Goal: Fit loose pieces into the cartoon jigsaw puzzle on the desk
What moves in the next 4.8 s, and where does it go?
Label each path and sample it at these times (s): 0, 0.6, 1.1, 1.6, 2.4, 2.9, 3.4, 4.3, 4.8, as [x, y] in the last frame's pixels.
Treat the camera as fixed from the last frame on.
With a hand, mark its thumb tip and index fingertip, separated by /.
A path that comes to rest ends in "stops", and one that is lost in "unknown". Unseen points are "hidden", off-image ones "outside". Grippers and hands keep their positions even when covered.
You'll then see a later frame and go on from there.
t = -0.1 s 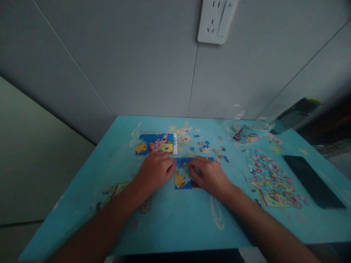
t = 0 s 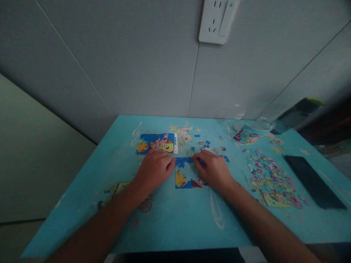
left hand: [174, 159]/[169, 167] [171, 158]/[167, 164] [168, 158]/[168, 158] [169, 160]/[168, 162] [173, 161]/[170, 161] [173, 161]/[170, 162] [177, 165]/[174, 166] [177, 167]/[178, 166] [178, 168]/[180, 164]
right hand: [197, 160]/[193, 159] [205, 146]/[203, 144] [212, 145]/[208, 143] [237, 142]/[233, 140] [223, 140]/[223, 139] [210, 148]/[207, 141] [186, 171]/[184, 173] [186, 169]/[184, 172] [198, 160]/[194, 158]

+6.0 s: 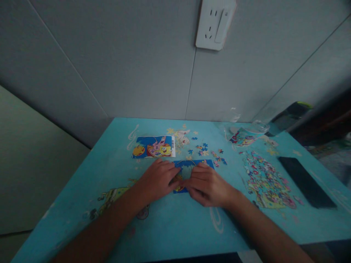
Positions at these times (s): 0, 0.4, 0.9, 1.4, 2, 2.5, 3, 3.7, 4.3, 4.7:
yellow and blue puzzle piece: hidden hidden [200, 147] [186, 174] [184, 174] [184, 175] [183, 174] [183, 175] [185, 174] [186, 183]
left hand: [179, 181]/[180, 172] [181, 181]/[180, 172] [182, 182]/[181, 171] [182, 184]/[180, 172] [182, 184]/[180, 173] [182, 184]/[178, 180] [182, 183]/[177, 181] [182, 183]/[177, 179] [180, 179]/[180, 177] [180, 179]/[179, 178]
right hand: [190, 188]/[182, 188] [201, 154]/[197, 150] [202, 148]/[202, 147] [190, 174]/[187, 176] [189, 173]/[187, 177] [189, 174]/[189, 179] [188, 177]/[186, 177] [188, 177]/[185, 176] [190, 175]/[190, 178] [192, 183]/[189, 187]

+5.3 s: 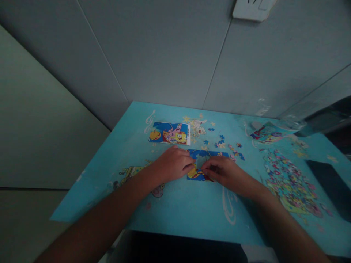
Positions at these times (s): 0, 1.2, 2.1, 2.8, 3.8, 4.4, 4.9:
yellow and blue puzzle piece: [200, 172] [201, 171] [202, 166] [205, 163] [198, 169] stops
left hand: [193, 167]/[192, 166] [194, 168]/[192, 166] [193, 168]/[190, 167] [193, 168]/[191, 167] [196, 178]/[193, 164] stops
right hand: [206, 172]/[202, 174] [206, 168]/[203, 171] [205, 168]/[203, 168] [207, 165]/[205, 167] [203, 171]/[200, 174] [202, 169]/[203, 171] [202, 170]/[200, 173]

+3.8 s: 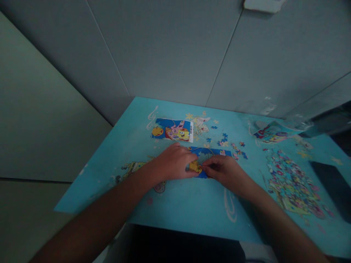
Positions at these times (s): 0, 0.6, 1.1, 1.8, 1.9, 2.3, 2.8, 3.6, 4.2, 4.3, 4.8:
left hand: [197, 176]/[195, 161] [198, 176]/[195, 162] [198, 176]/[196, 161] [198, 173]/[194, 172] [197, 176]/[192, 175] [194, 185]/[184, 185] [187, 145]/[179, 150] stops
right hand: [205, 168]/[202, 171] [204, 167]/[205, 169] [204, 168]/[201, 170] [223, 149]/[218, 146] [223, 149]/[217, 146] [223, 151]/[217, 148] [211, 175]/[203, 171] [207, 177]/[198, 174] [207, 177]/[198, 173] [206, 178]/[198, 174] [249, 144]/[246, 142]

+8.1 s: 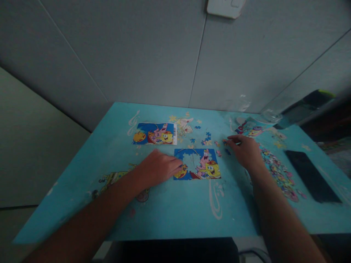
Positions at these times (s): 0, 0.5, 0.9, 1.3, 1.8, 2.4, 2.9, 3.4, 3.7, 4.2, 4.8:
pink puzzle piece: [217, 144] [217, 144] [217, 144] [217, 144] [216, 145] [201, 161] [198, 161] [195, 164] [195, 164] [195, 165] [195, 168]
left hand: [181, 167]/[179, 167] [176, 165]/[176, 166] [176, 163]/[175, 164] [179, 162]/[177, 163] [178, 163]/[175, 164] [179, 167]/[176, 169] [180, 169]/[181, 168] [184, 172]/[183, 170] [183, 172]/[184, 169] [188, 181]/[195, 173] [187, 180]/[198, 174]
right hand: [229, 140]/[229, 139] [231, 140]/[230, 139] [231, 140]/[231, 138] [222, 143]/[221, 143] [219, 146]/[218, 146] [205, 163]/[201, 164] [203, 164]/[199, 165] [200, 168]/[196, 167] [200, 168]/[195, 168] [200, 167]/[196, 169] [200, 168]/[196, 171]

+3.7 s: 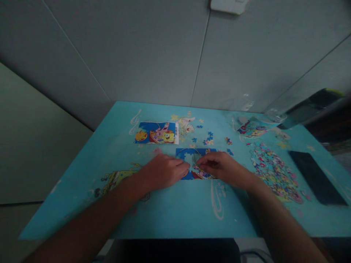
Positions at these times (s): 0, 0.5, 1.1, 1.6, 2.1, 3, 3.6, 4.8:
left hand: [185, 172]/[185, 169] [189, 181]/[197, 174] [189, 180]/[199, 174] [188, 179]/[197, 175] [187, 179]/[199, 176] [188, 179]/[200, 177] [188, 178]/[200, 175] [186, 179]/[195, 175]
right hand: [202, 168]/[197, 168] [202, 167]/[197, 169] [202, 168]/[198, 171] [206, 162]/[201, 163] [206, 161]/[201, 163] [205, 161]/[200, 163] [205, 161]/[200, 163] [199, 168]/[198, 168]

